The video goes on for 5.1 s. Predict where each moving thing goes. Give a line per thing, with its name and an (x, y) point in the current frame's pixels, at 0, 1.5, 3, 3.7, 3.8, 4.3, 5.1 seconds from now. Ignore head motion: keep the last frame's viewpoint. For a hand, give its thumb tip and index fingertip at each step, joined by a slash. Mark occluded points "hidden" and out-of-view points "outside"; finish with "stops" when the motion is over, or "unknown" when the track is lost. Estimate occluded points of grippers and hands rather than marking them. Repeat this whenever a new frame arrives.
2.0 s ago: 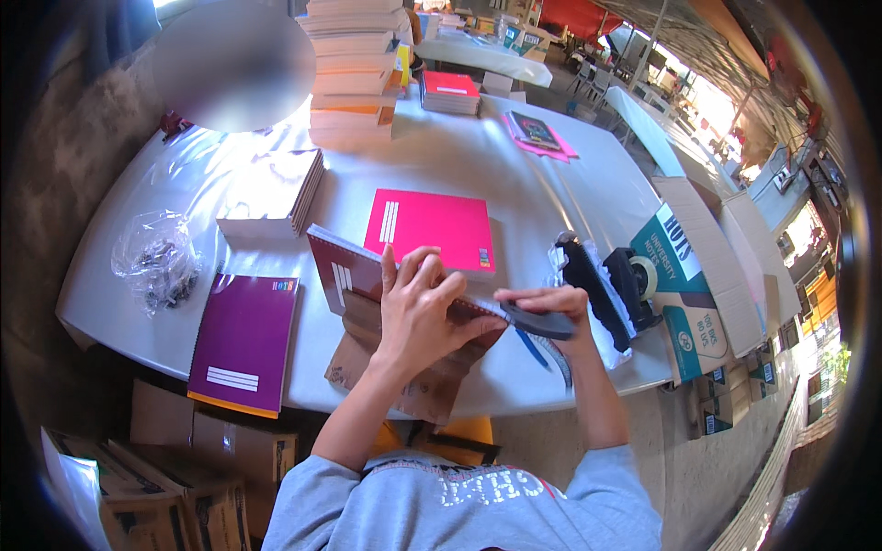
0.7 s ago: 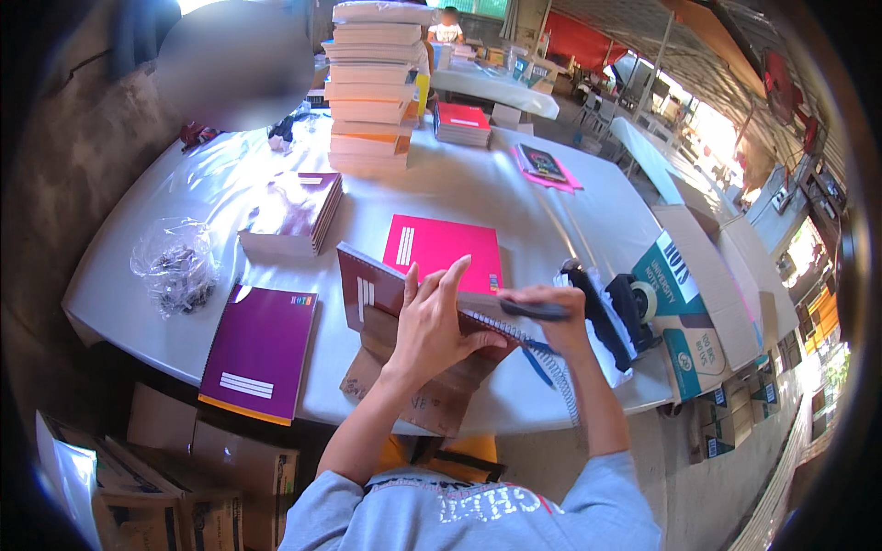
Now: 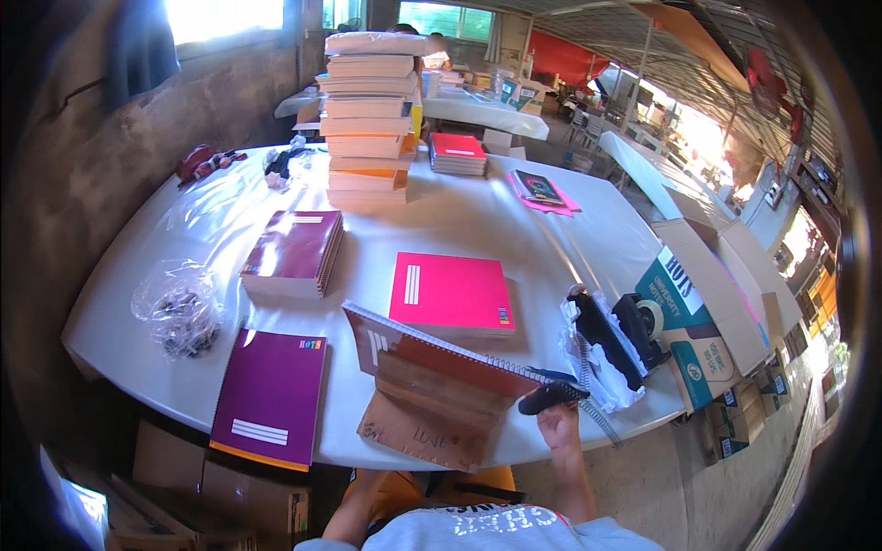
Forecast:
maroon notebook: (438, 362) (438, 362) (468, 375) (482, 371) (481, 369) (479, 366) (480, 374)
black rubber pad: (551, 397) (524, 348) (568, 353) (530, 360) (576, 390) (556, 375) (510, 340)
spiral binding coil: (540, 377) (540, 377) (540, 377) (559, 396) (554, 396) (549, 395) (535, 382)
right hand: (549, 411)/(551, 384) (524, 366)/(519, 341) (567, 370)/(564, 362) (536, 367)/(531, 358) (538, 366)/(535, 357) (534, 362)/(528, 351) (509, 348)/(502, 337)

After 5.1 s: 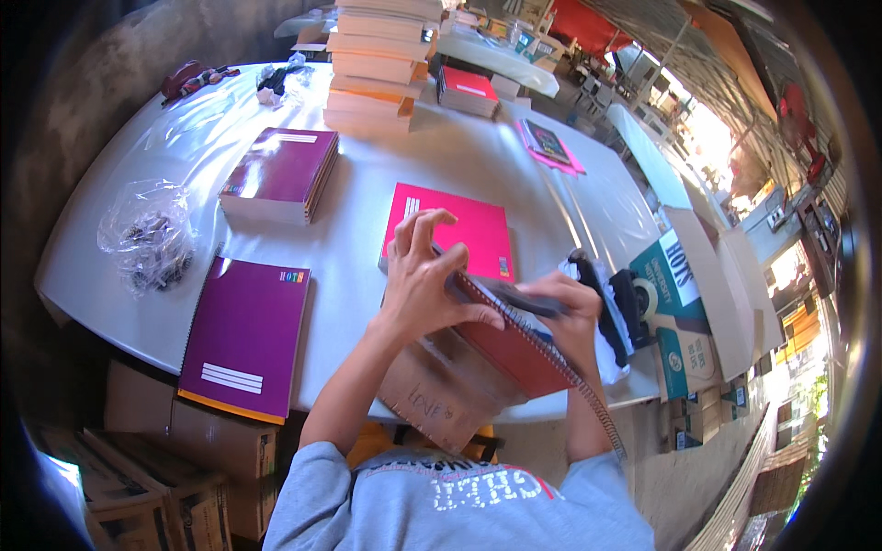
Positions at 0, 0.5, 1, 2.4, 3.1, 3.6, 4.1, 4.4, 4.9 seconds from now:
maroon notebook: (485, 331) (478, 328) (468, 329) (440, 324) (485, 314) (476, 311) (467, 320) (479, 321) (459, 313)
black rubber pad: (524, 299) (545, 311) (516, 324) (545, 348) (545, 348) (545, 348) (545, 348) (545, 348) (548, 337)
spiral binding coil: (546, 350) (537, 347) (533, 358) (493, 328) (530, 306) (509, 301) (498, 325) (525, 321) (516, 312)
left hand: (493, 319)/(460, 264) (487, 316)/(450, 252) (473, 307)/(436, 249) (441, 328)/(369, 274) (476, 296)/(448, 260) (473, 300)/(442, 268) (462, 311)/(436, 261) (448, 296)/(418, 234) (441, 289)/(422, 245)
right hand: (523, 308)/(519, 295) (520, 297)/(512, 281) (518, 296)/(512, 278) (521, 380)/(533, 364) (710, 279)/(701, 247) (470, 296)/(479, 284) (484, 324)/(479, 305) (551, 303)/(533, 279) (494, 325)/(483, 299)

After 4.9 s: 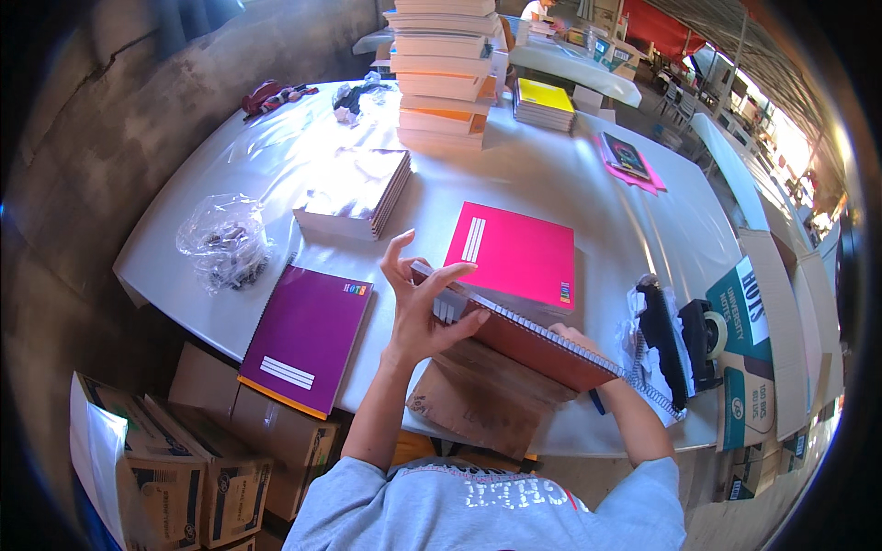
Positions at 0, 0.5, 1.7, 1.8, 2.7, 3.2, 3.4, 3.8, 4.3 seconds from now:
maroon notebook: (513, 337) (507, 337) (501, 344) (497, 343) (497, 348) (510, 343) (512, 338) (506, 296) (394, 267)
black rubber pad: (591, 373) (577, 353) (532, 313) (491, 304) (446, 299) (524, 235) (533, 254) stops
spiral binding coil: (565, 343) (553, 333) (554, 349) (544, 339) (524, 336) (521, 325) (518, 316) (500, 252) (195, 187)
left hand: (481, 314)/(463, 270) (498, 322)/(463, 289) (481, 327)/(445, 276) (480, 327)/(443, 276) (470, 324)/(415, 267) (456, 294)/(427, 276) (450, 276)/(434, 278) (399, 232)/(394, 239) (282, 172)/(306, 158)
right hand: (549, 352)/(543, 325) (573, 321)/(541, 311) (507, 291)/(493, 280) (501, 288)/(485, 279) (467, 291)/(446, 282) (539, 268)/(536, 246) (554, 293)/(568, 263) (538, 383)/(573, 334) (589, 296)/(522, 270)

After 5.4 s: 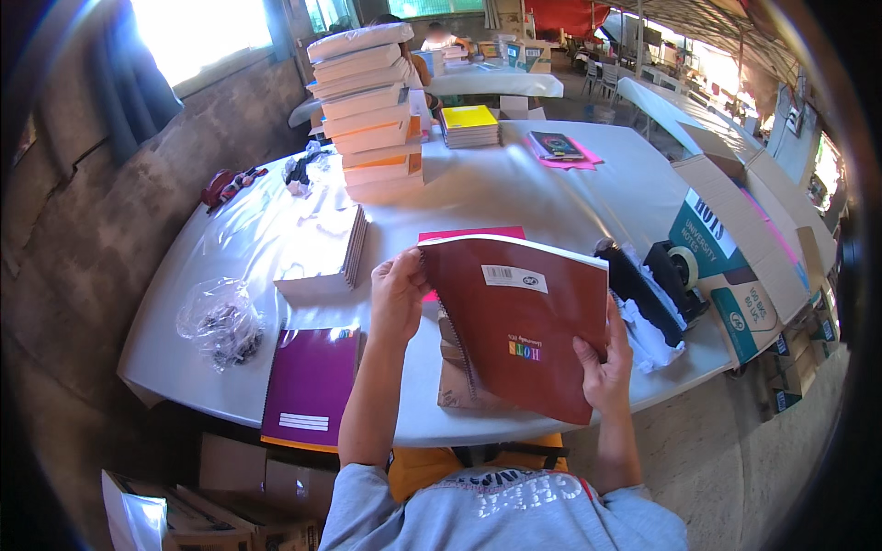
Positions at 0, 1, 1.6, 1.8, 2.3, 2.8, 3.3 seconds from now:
maroon notebook: (524, 324) (395, 374) (313, 410) (323, 366) (296, 424) (334, 435) (350, 443)
spiral binding coil: (458, 337) (353, 387) (283, 406) (265, 410) hidden hidden hidden
left hand: (412, 251)/(428, 249) (314, 300)/(320, 296) (222, 372)/(237, 363) (218, 378)/(228, 371) (206, 375)/(215, 371) (225, 382)/(234, 381) (228, 375)/(238, 380)
right hand: (579, 339)/(605, 293) (505, 395)/(500, 394) (399, 388)/(380, 328) (386, 369)/(375, 328) (373, 437)/(340, 425) (419, 434)/(392, 420) (425, 446)/(407, 424)

